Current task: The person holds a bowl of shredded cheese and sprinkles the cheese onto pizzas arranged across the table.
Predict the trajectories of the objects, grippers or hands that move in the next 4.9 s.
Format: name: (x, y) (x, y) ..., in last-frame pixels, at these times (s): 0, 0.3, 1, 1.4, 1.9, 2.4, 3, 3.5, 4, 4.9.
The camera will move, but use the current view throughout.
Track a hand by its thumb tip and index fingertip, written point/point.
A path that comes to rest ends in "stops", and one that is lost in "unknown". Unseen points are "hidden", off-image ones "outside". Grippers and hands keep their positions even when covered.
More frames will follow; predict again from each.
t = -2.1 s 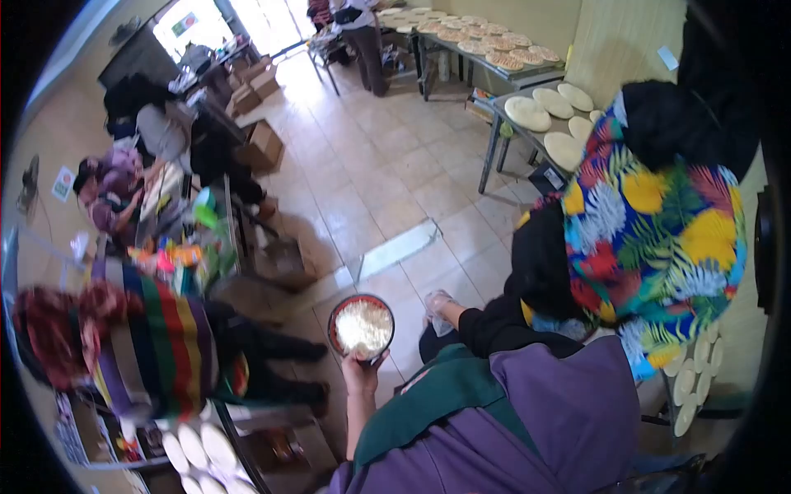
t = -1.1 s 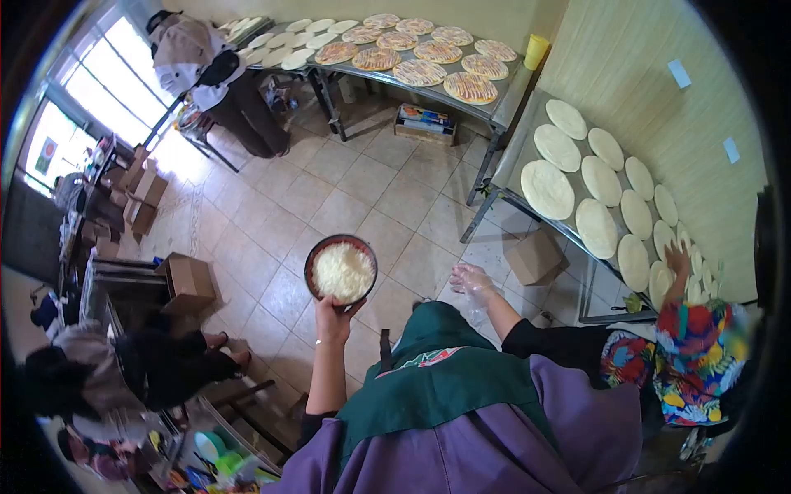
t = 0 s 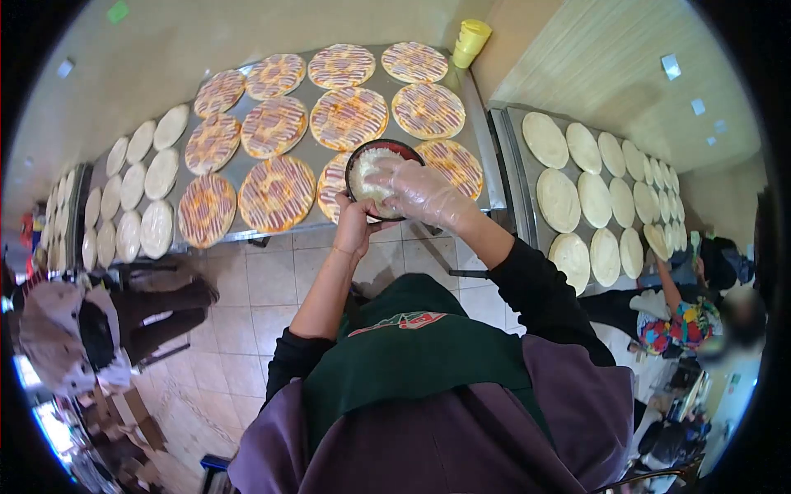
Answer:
black and red bowl of shredded cheese: (383, 178) (399, 102) (409, 59) (375, 68) (311, 134) (302, 140) (307, 138) (317, 121) (353, 64) (396, 54)
left hand: (376, 212)/(357, 190) (391, 122)/(381, 116) (405, 67)/(395, 69) (364, 81)/(362, 76) (301, 151)/(298, 143) (292, 158)/(285, 149) (297, 157)/(289, 146) (307, 140)/(297, 131) (346, 76)/(336, 74) (393, 62)/(384, 65)
right hand: (391, 204)/(372, 183) (406, 110)/(395, 103) (426, 39)/(425, 37) (434, 43)/(436, 43) (415, 39)/(413, 39) (403, 55)/(394, 56) (403, 59)/(397, 58) (418, 41)/(413, 41) (421, 48)/(417, 47) (410, 56)/(408, 50)

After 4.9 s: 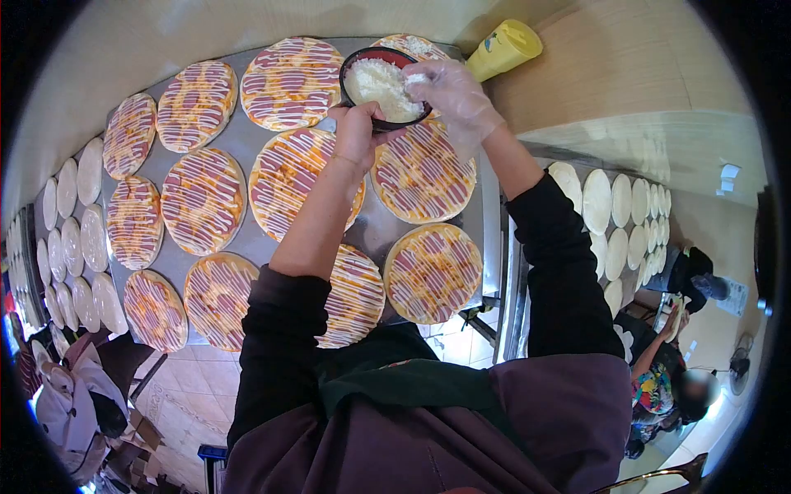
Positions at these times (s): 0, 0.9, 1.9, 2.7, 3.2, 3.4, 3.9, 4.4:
black and red bowl of shredded cheese: (386, 88) (300, 164) (217, 259) (213, 255) (246, 216) (291, 176) (379, 166) (388, 176)
left hand: (380, 109)/(362, 103) (284, 216)/(274, 170) (214, 315)/(215, 277) (212, 312)/(208, 272) (240, 274)/(233, 225) (276, 225)/(257, 187) (367, 201)/(348, 177) (375, 206)/(359, 183)
right hand: (411, 92)/(407, 76) (458, 68)/(448, 61) (452, 67)/(446, 62) (432, 66)/(426, 63) (424, 38)/(421, 31) (424, 54)/(416, 44) (373, 185)/(372, 153) (440, 171)/(437, 156)

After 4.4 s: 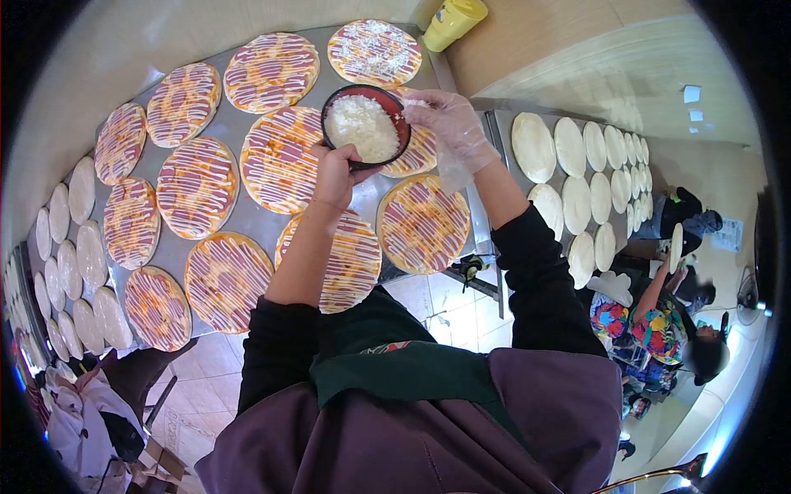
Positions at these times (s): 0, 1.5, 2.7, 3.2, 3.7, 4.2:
black and red bowl of shredded cheese: (366, 126) (257, 241) (258, 254) (261, 254) (287, 211) (341, 154)
left hand: (358, 152)/(341, 139) (249, 292)/(236, 252) (252, 304)/(239, 263) (253, 303)/(241, 265) (276, 259)/(255, 218) (333, 185)/(314, 164)
right hand: (410, 111)/(405, 102) (384, 138)/(368, 140) (418, 154)/(410, 149) (376, 127)/(369, 124) (401, 95)/(393, 91) (379, 134)/(374, 118)

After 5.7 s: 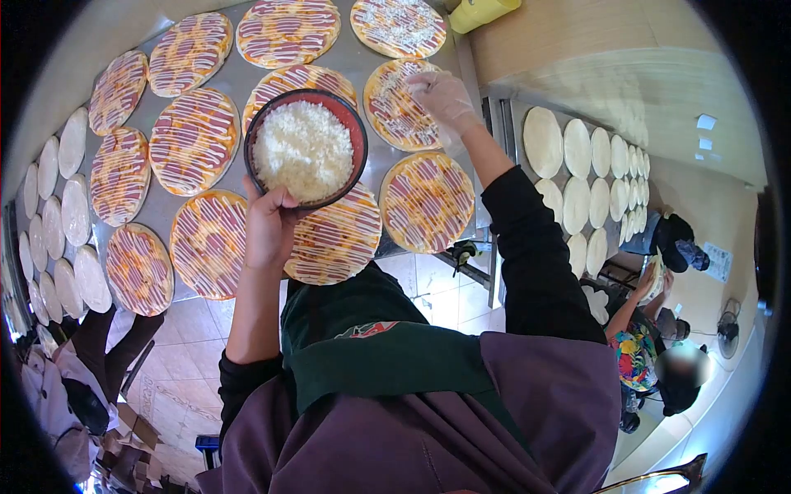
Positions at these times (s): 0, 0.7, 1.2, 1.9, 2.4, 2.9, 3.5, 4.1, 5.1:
black and red bowl of shredded cheese: (305, 149) (286, 174) (297, 167) (311, 171) (379, 180) (425, 200) (403, 191) (355, 218) (320, 252)
left hand: (290, 197)/(273, 155) (270, 225)/(257, 182) (281, 214)/(264, 177) (299, 208)/(284, 180) (364, 205)/(343, 181) (411, 225)/(393, 195) (389, 221)/(368, 191) (340, 260)/(320, 224) (303, 297)/(298, 264)
right hand: (413, 91)/(412, 83) (422, 110)/(423, 102) (425, 65)/(425, 59) (431, 119)/(423, 109) (429, 169)/(426, 145) (423, 225)/(417, 201) (463, 211)/(461, 197) (462, 191)/(460, 181) (425, 243)/(414, 235)

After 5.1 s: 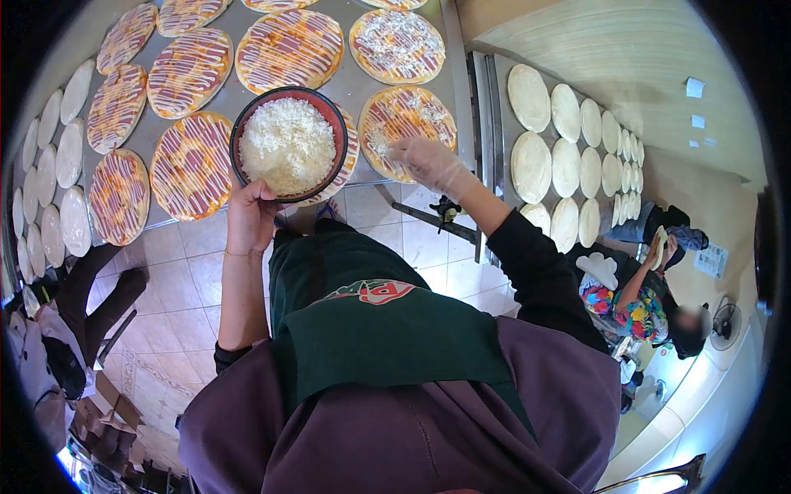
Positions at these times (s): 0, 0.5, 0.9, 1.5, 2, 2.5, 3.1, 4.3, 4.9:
black and red bowl of shredded cheese: (289, 144) (296, 147) (300, 152) (369, 131) (398, 118) (374, 98) (332, 88) (302, 81) (303, 83)
left hand: (266, 188)/(267, 159) (272, 192)/(265, 157) (279, 197)/(273, 160) (355, 162)/(332, 134) (382, 148)/(360, 118) (358, 123)/(342, 101) (304, 118)/(300, 89) (269, 114)/(270, 84) (275, 116)/(271, 92)
right hand: (402, 161)/(391, 154) (400, 130)/(394, 126) (417, 100)/(412, 96) (416, 123)/(410, 109) (396, 142)/(398, 122) (453, 133)/(451, 126) (455, 134)/(456, 128) (422, 171)/(426, 162) (431, 165)/(432, 156)

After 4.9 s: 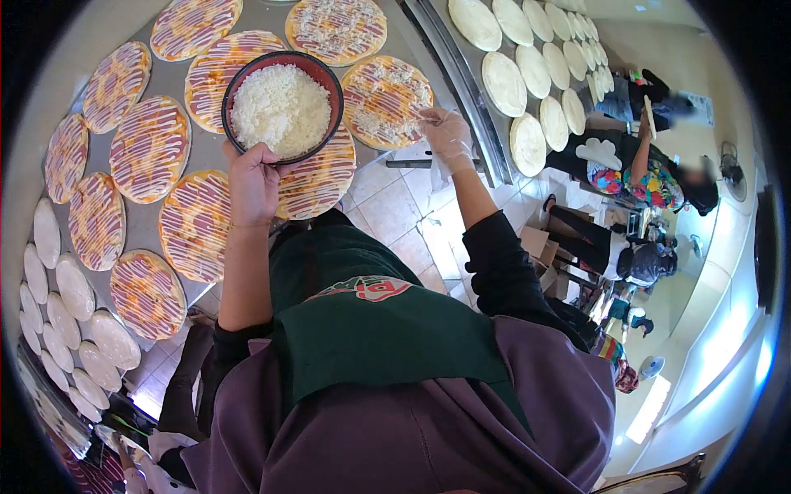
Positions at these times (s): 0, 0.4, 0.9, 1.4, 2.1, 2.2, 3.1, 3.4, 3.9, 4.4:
black and red bowl of shredded cheese: (282, 107) (299, 106) (361, 103) (371, 93) (321, 86) (312, 89) (285, 123) (277, 136) (248, 136) (223, 134)
left hand: (272, 150)/(253, 130) (290, 144)/(268, 122) (348, 130)/(327, 111) (362, 122)/(338, 100) (312, 120)/(288, 101) (305, 125)/(278, 103) (287, 169)/(256, 139) (282, 184)/(253, 154) (247, 185)/(218, 157) (209, 177)/(192, 148)
right hand: (423, 124)/(419, 115) (416, 112)/(410, 101) (385, 97)/(379, 79) (376, 115)/(371, 95) (418, 103)/(416, 93) (417, 94)/(415, 87) (424, 99)/(415, 96) (409, 89)/(400, 85) (380, 92)/(372, 87) (383, 76)/(383, 72)

